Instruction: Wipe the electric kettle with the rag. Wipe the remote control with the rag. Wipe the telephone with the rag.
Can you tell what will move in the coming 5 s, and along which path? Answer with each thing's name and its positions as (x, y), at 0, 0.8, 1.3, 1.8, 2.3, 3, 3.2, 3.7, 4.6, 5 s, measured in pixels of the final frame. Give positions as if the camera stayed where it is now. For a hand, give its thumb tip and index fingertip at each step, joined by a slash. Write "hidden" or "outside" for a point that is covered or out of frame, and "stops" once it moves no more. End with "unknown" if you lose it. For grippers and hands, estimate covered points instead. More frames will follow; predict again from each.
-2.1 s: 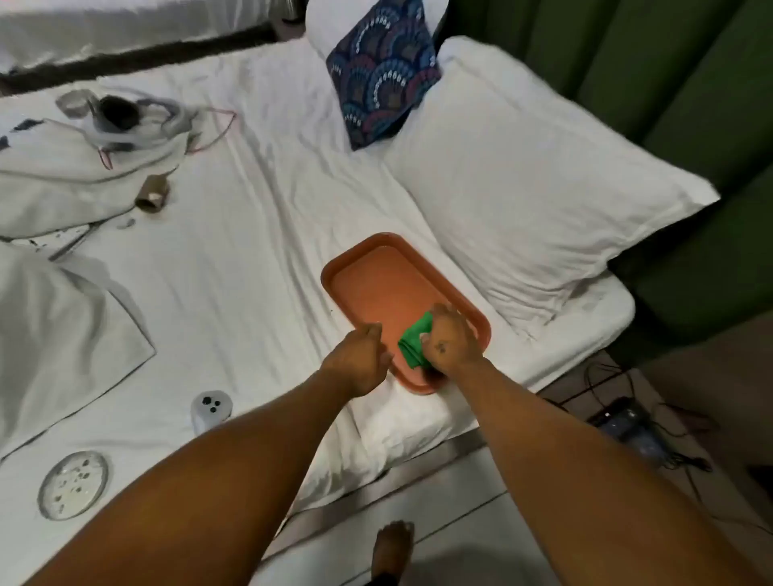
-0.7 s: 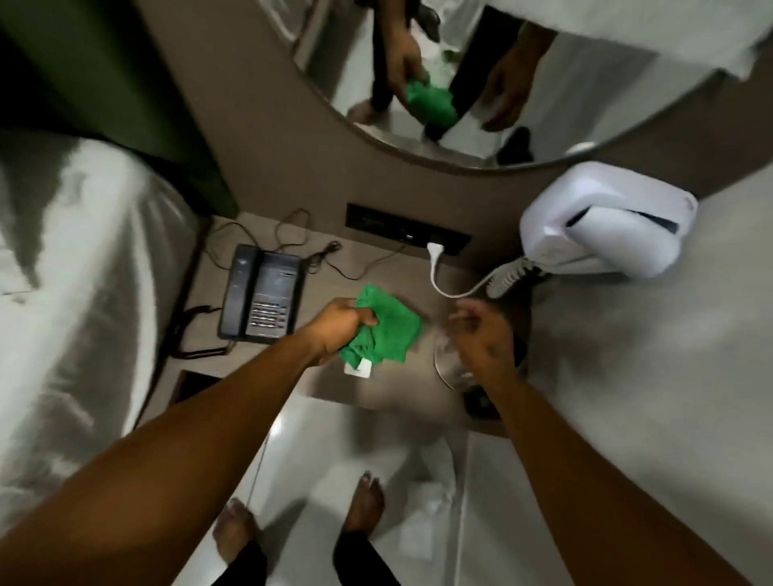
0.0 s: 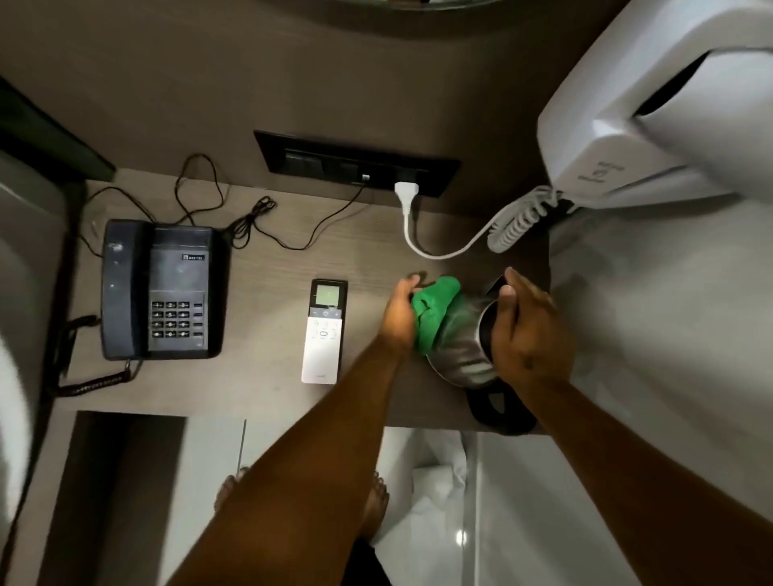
green rag: (432, 309) (455, 339) (455, 318) (420, 352) (333, 385) (327, 321) (322, 298) (321, 297) (322, 327) (217, 260)
left hand: (431, 284)/(443, 290) (437, 340)/(429, 319) (441, 300)/(440, 293) (415, 379)/(412, 346) (305, 390)/(326, 376) (330, 388)/(306, 370) (336, 382)/(306, 367) (336, 382)/(305, 368) (334, 381)/(308, 365) (221, 354)/(123, 341)
right hand: (508, 289)/(509, 272) (506, 288)/(509, 269) (507, 288)/(510, 271) (499, 287)/(516, 264) (324, 384)/(326, 368) (327, 367)/(318, 326) (327, 317)/(323, 289) (328, 322)/(316, 297) (326, 360)/(321, 321) (233, 289)/(216, 246)

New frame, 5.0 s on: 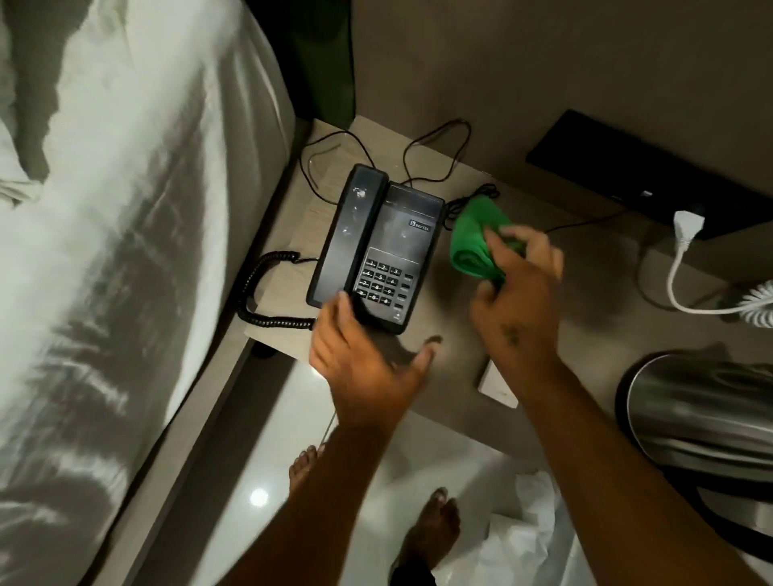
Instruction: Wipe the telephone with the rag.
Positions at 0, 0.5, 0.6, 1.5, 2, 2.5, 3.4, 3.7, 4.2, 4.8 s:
green rag: (479, 239) (409, 256) (415, 241) (417, 246) (392, 208) (364, 164) (387, 170) (379, 148) (435, 209) (429, 186)
left hand: (436, 338)/(341, 291) (393, 299)/(315, 267) (403, 302)/(316, 268) (404, 311)/(314, 266) unknown
right hand: (483, 275)/(484, 224) (404, 307)/(378, 262) (419, 278)/(389, 229) (412, 295)/(387, 245) unknown

